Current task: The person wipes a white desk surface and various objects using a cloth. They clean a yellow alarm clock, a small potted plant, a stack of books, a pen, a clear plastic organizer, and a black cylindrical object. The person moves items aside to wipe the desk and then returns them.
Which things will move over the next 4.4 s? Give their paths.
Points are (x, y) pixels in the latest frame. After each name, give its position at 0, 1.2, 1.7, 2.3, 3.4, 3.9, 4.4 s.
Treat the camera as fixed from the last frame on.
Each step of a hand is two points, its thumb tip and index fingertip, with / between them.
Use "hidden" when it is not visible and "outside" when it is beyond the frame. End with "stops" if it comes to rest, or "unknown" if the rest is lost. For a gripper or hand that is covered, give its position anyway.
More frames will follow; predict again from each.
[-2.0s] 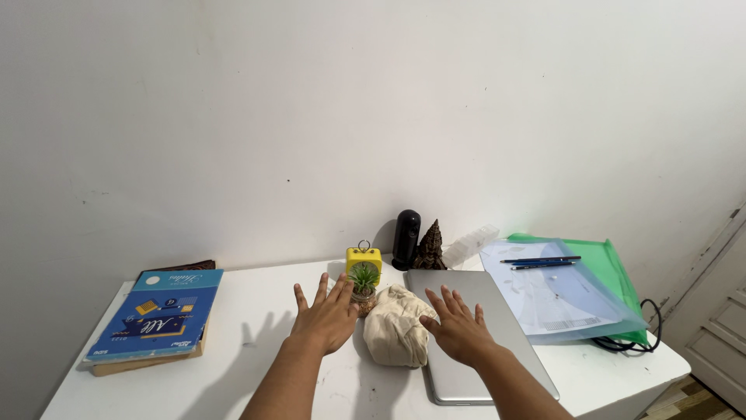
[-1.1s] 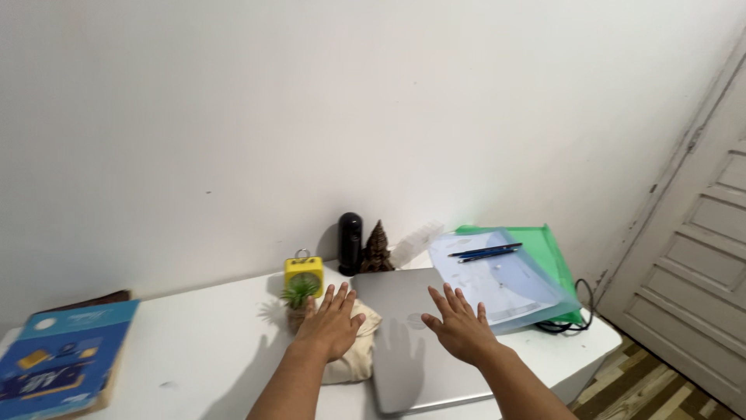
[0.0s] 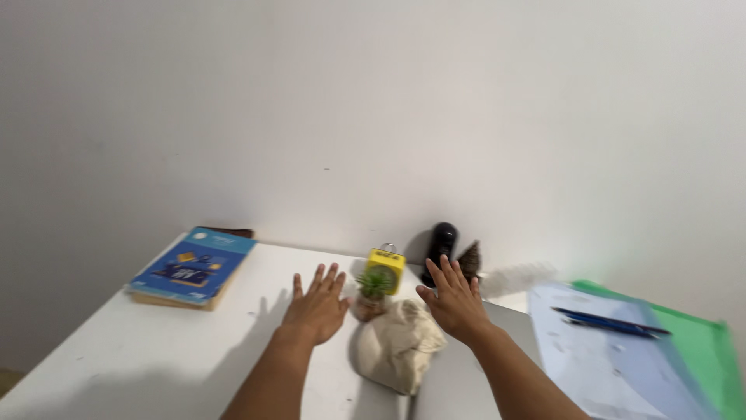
stack of books with blue cover: (194, 268) (223, 272) (226, 279) (255, 235) (649, 359) (624, 364) (616, 356)
left hand: (349, 298)/(342, 273) (209, 288)/(186, 271) (219, 289)/(210, 298) (251, 228)/(246, 252) (581, 333)/(559, 351) (559, 372)/(544, 371) (506, 336)/(490, 305)
right hand: (420, 288)/(431, 261) (247, 286)/(279, 278) (250, 289)/(264, 304) (289, 246)/(293, 258) (661, 383)/(650, 394) (635, 392)/(640, 412) (591, 366)/(626, 354)

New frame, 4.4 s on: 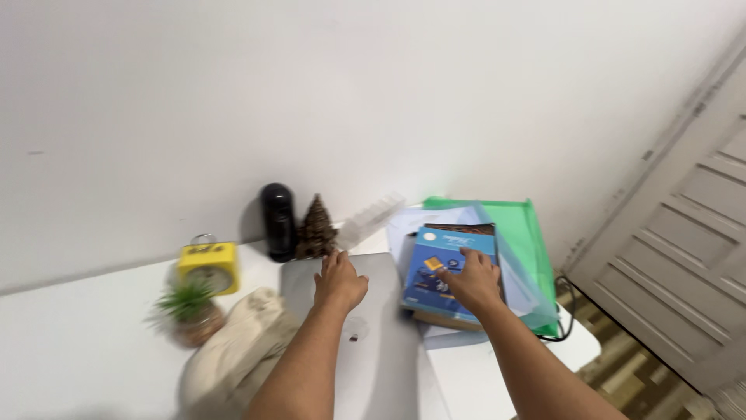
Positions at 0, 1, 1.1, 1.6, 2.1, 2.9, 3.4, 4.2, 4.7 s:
stack of books with blue cover: (450, 274) (419, 277) stops
cream cloth: (239, 356) (142, 406) (139, 396) (167, 345) (4, 339) outside (203, 389) outside outside
left hand: (364, 278)/(342, 251) outside/(122, 398) outside/(114, 403) (150, 378)/(156, 354) outside outside outside/(202, 402) outside outside
right hand: (439, 275)/(464, 250) (162, 392)/(179, 386) (164, 388)/(185, 378) (199, 359)/(205, 341) (46, 352)/(50, 339) (26, 397)/(40, 371) (236, 397)/(247, 370) outside outside

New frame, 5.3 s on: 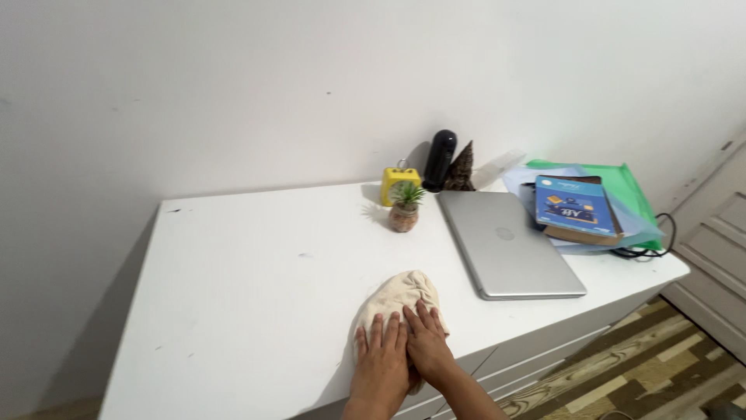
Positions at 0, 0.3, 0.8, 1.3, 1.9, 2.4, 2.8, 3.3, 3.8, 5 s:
cream cloth: (400, 313) (423, 300) (379, 267) (321, 249) (256, 246) (376, 254) (409, 266) (422, 264) stops
yellow alarm clock: (401, 186) (401, 186) (401, 186) (401, 186) (401, 186) (401, 186) (401, 186) (401, 186) (401, 186) (355, 190)
left hand: (407, 359)/(399, 321) (433, 335)/(427, 307) (387, 294)/(378, 270) (326, 273)/(314, 251) (270, 276)/(247, 250) (391, 293)/(377, 260) (433, 307)/(415, 269) (415, 258)/(404, 239) (321, 254)/(311, 233) (348, 222)/(325, 181)
right hand: (407, 333)/(407, 310) (430, 314)/(429, 297) (385, 281)/(383, 265) (324, 264)/(323, 249) (264, 262)/(260, 246) (388, 274)/(385, 255) (427, 286)/(421, 267) (444, 240)/(443, 232) (401, 221)/(418, 195) (364, 204)/(363, 183)

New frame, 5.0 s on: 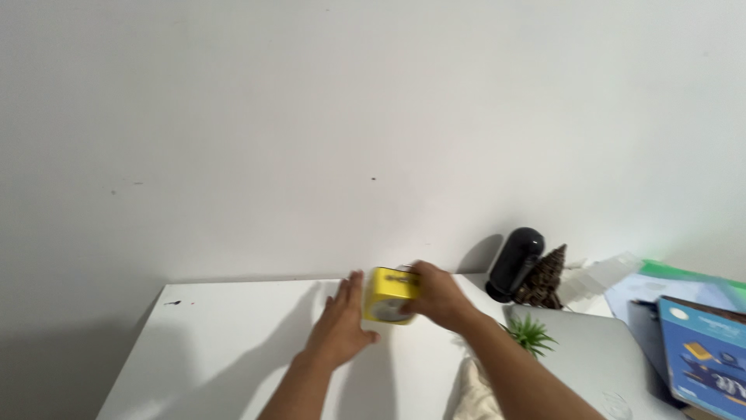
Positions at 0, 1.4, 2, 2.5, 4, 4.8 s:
cream cloth: (476, 394) (330, 288) (368, 329) (367, 313) (365, 356) (389, 375)
yellow alarm clock: (393, 295) (335, 329) (342, 337) (341, 337) (350, 298) (361, 310)
left hand: (377, 338)/(355, 272) (349, 345)/(324, 304) (345, 356)/(331, 317) (349, 346)/(327, 315) (344, 327)/(342, 298) (341, 291)/(358, 302)
right hand: (403, 314)/(407, 278) (322, 296)/(324, 290) (348, 293)/(353, 298) (356, 306)/(357, 288) (359, 279)/(373, 287) (392, 273)/(387, 285)

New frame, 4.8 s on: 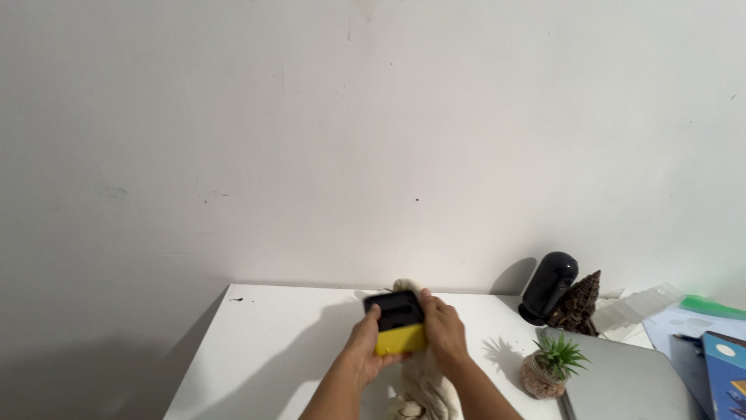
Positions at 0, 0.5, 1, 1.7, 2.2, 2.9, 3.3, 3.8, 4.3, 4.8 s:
cream cloth: (422, 387) (411, 380) (388, 379) (388, 367) (376, 343) (387, 345) (395, 341) (422, 355) (346, 360) (341, 369)
yellow alarm clock: (396, 323) (394, 314) (329, 307) (351, 334) (357, 312) (380, 296) (358, 303) (385, 348) (291, 324) (276, 353)
left hand: (375, 305)/(390, 316) (403, 338)/(372, 318) (347, 319)/(314, 318) (363, 353)/(332, 345) (381, 329)/(360, 334) (367, 304)/(359, 313) (373, 288)/(377, 306) (395, 321)/(386, 312) (309, 307)/(271, 327) (304, 332)/(242, 356)
right hand: (426, 290)/(419, 301) (417, 305)/(410, 305) (387, 342)/(386, 344) (403, 343)/(391, 319) (384, 310)/(390, 294) (397, 309)/(401, 300) (403, 312)/(404, 306) (422, 329)/(415, 326) (358, 331)/(361, 317) (345, 342)/(351, 326)

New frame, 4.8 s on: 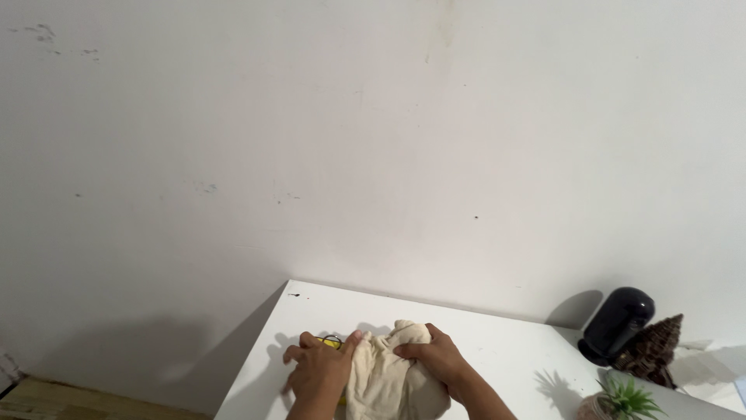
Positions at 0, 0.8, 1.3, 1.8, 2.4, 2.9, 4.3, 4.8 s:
cream cloth: (390, 376) outside outside outside outside outside outside (613, 406)
small potted plant: (618, 402) (618, 402) outside (643, 415) (671, 418) (655, 411) (604, 399) (574, 361)
left hand: (358, 333)/(300, 344) outside/(554, 353) outside/(614, 386) outside/(606, 406) outside/(623, 400) outside/(620, 403) (604, 406)/(585, 381) (576, 347)/(547, 356)
right hand: (398, 350)/(404, 335) outside/(612, 413) outside outside (691, 410)/(689, 398) outside/(673, 413) (607, 381)/(601, 365) (614, 368)/(627, 352)

